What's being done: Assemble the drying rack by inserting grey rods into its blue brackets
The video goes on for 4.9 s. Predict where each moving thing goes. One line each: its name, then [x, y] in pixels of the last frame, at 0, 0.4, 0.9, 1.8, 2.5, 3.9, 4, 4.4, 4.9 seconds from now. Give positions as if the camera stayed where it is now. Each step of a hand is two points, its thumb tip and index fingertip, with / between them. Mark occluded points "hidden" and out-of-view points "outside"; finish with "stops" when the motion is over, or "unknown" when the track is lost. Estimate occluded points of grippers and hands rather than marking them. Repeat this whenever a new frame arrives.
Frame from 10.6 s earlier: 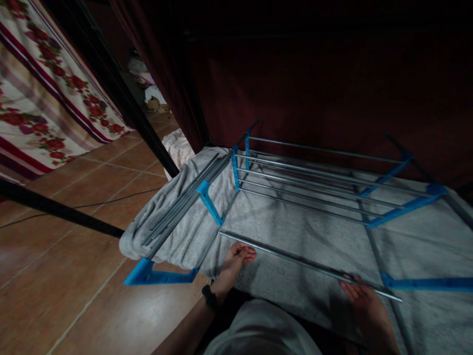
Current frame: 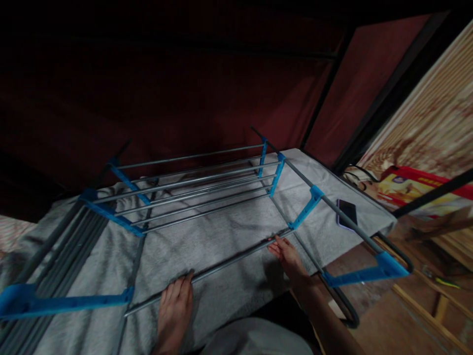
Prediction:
left hand: [187, 288]/[194, 275] [184, 286]/[190, 278] [183, 286]/[188, 279] [178, 286]/[182, 278] [149, 304]/[154, 295] [150, 307]/[156, 294] [150, 308]/[157, 294] [152, 307]/[157, 293] [154, 306]/[158, 294]
right hand: [273, 235]/[277, 241] [275, 234]/[278, 243] [274, 237]/[276, 239] [276, 237]/[281, 242] [286, 233]/[289, 239] stops

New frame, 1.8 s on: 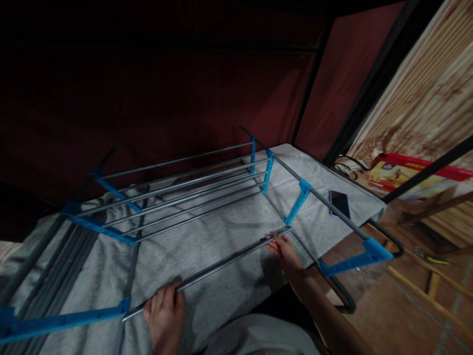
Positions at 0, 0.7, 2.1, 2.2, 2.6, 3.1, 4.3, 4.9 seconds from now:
left hand: [176, 292]/[180, 284] [146, 314]/[152, 303] [148, 316]/[155, 302] [148, 317]/[155, 302] [150, 316]/[156, 301] [153, 315]/[156, 302] [153, 314]/[157, 301] [152, 321]/[157, 307]
right hand: [271, 234]/[276, 237] [280, 229]/[284, 234] stops

